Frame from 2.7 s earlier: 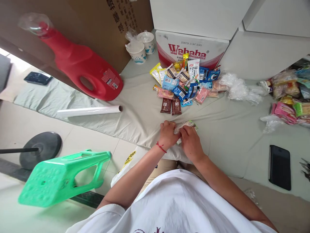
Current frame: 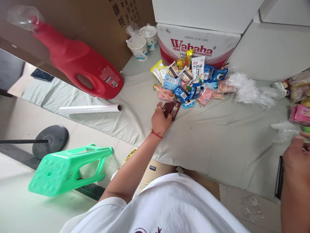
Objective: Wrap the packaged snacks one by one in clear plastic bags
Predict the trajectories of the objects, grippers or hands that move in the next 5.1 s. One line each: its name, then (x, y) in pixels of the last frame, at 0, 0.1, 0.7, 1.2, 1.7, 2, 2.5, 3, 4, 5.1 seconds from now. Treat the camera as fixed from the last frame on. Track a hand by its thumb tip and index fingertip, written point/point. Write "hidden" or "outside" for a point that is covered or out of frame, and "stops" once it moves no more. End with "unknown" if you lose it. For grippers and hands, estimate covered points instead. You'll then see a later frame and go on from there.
bunch of brown snack packets: (171, 109) (172, 112) (179, 108) (178, 117) (210, 133) (212, 139) (210, 139) stops
small orange-yellow snack stick: (157, 88) (157, 88) (157, 88) (157, 88) (158, 92) (155, 99) (134, 171) hidden hidden hidden
long yellow-orange snack stick: (189, 58) (189, 58) (189, 58) (189, 58) (189, 58) (189, 58) (189, 58) (189, 58) (189, 58) (176, 73)
dark blue snack packet: (181, 93) (181, 93) (181, 94) (196, 111) (201, 115) stops
pink snack packet: (205, 96) (205, 96) (213, 100) (218, 102) (221, 104) stops
left hand: (169, 115)/(164, 105) (164, 116)/(164, 112) (183, 114)/(173, 109) (181, 118)/(177, 122) (157, 95)/(160, 88) (155, 106)/(151, 105) (138, 178)/(134, 177) (128, 161)/(128, 161) (196, 64)/(190, 62) (179, 80)/(180, 74)

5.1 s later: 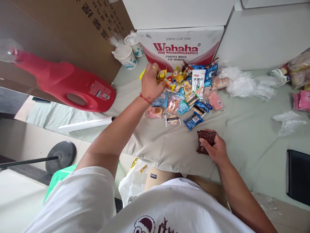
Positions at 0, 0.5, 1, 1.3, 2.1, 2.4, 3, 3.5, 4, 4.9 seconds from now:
bunch of brown snack packets: (206, 141) (206, 142) (207, 141) (208, 141) (205, 134) (194, 125) (188, 124) (186, 126) stops
long yellow-orange snack stick: (163, 77) (150, 134) (142, 172) (143, 171) hidden hidden hidden hidden hidden hidden
clear plastic wrap sheet: hidden hidden hidden hidden hidden hidden (233, 90) (196, 139) (192, 148) (193, 145)
right hand: (200, 139)/(202, 133) (200, 139)/(202, 133) (200, 139)/(203, 132) (201, 139)/(204, 133) (205, 127)/(203, 122) (213, 121)/(214, 114) (237, 84)/(241, 82) (202, 138)/(205, 138) (202, 150)/(203, 152) (196, 151)/(196, 151)

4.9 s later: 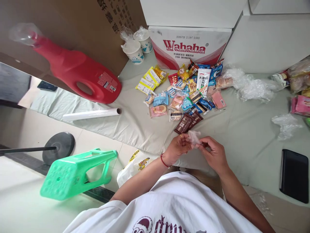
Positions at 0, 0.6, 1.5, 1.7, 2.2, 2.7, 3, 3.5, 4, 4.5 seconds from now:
clear plastic wrap sheet: (194, 138) (199, 145) (197, 143) (200, 147) (202, 145) (198, 154) (203, 151) (210, 144) (200, 143) (205, 151)
left hand: (195, 144)/(190, 140) (182, 139)/(179, 139) (176, 132)/(172, 134) (179, 133)/(175, 136) (181, 137)/(176, 139) (184, 146)/(181, 141) (190, 148)/(191, 139) (195, 139)/(189, 141) (186, 132)/(182, 138) (189, 138)/(186, 141)
right hand: (197, 145)/(197, 144) (213, 142)/(213, 145) (211, 162)/(205, 164) (221, 160)/(218, 158) (223, 136)/(223, 129) (215, 144)/(209, 140) (223, 140)/(217, 138) (243, 148)/(245, 143) (219, 155)/(211, 153) (221, 150)/(228, 136)

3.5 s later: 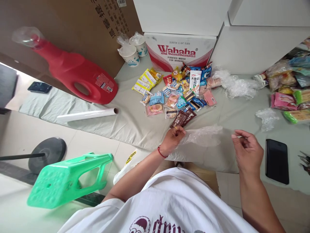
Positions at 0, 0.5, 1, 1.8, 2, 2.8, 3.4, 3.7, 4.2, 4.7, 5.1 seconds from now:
clear plastic wrap sheet: (202, 136) (194, 135) (199, 142) (202, 147) (197, 145) (223, 149) (201, 149) (205, 145) (208, 141) (203, 140) (192, 142)
left hand: (189, 132)/(184, 135) (181, 126)/(177, 133) (184, 131)/(181, 135) (191, 147)/(183, 119) (200, 135)/(194, 139) (190, 175)/(185, 182) (184, 166)/(188, 165) (191, 142)/(191, 133) (187, 144)/(188, 132) (187, 146)/(188, 132) (183, 151)/(187, 140)
right hand: (231, 137)/(233, 133) (211, 145)/(205, 144) (213, 141)/(218, 128) (199, 130)/(199, 131) (205, 143)/(192, 122) unknown

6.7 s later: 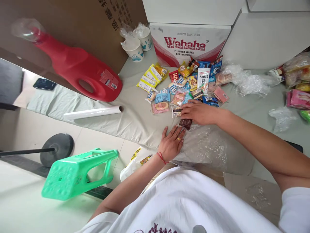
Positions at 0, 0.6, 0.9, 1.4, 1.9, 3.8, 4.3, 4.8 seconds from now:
bunch of brown snack packets: (186, 122) (223, 108) (192, 134) (191, 134) (195, 134) (196, 135) (193, 133) (193, 134)
clear plastic wrap sheet: (203, 146) (203, 146) (203, 146) (203, 146) (203, 146) (197, 145) (195, 137) (193, 136)
left hand: (182, 141)/(185, 131) (185, 131)/(187, 122) (181, 128)/(184, 118) (181, 127)/(183, 118) (177, 125)/(175, 112) (185, 140)/(190, 138) (187, 152)/(188, 140) (182, 146)/(178, 126)
right hand: (189, 118)/(181, 118) (215, 119)/(216, 102) (195, 139)/(191, 129) (190, 140)/(189, 128) (200, 129)/(200, 116) (207, 127)/(204, 129) (200, 125)/(201, 128) (202, 128)/(201, 130)

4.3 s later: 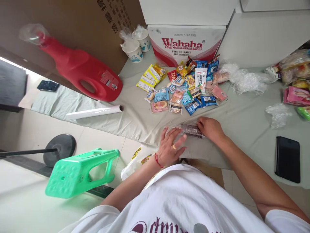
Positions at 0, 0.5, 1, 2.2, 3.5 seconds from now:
left hand: (185, 149)/(185, 137) (180, 143)/(176, 124) (172, 125)/(167, 118) (186, 130)/(185, 123) (178, 130)/(171, 125)
right hand: (198, 122)/(199, 125) (200, 125)/(199, 127) (199, 126)/(197, 127) (207, 132)/(210, 131) (191, 133)/(190, 124)

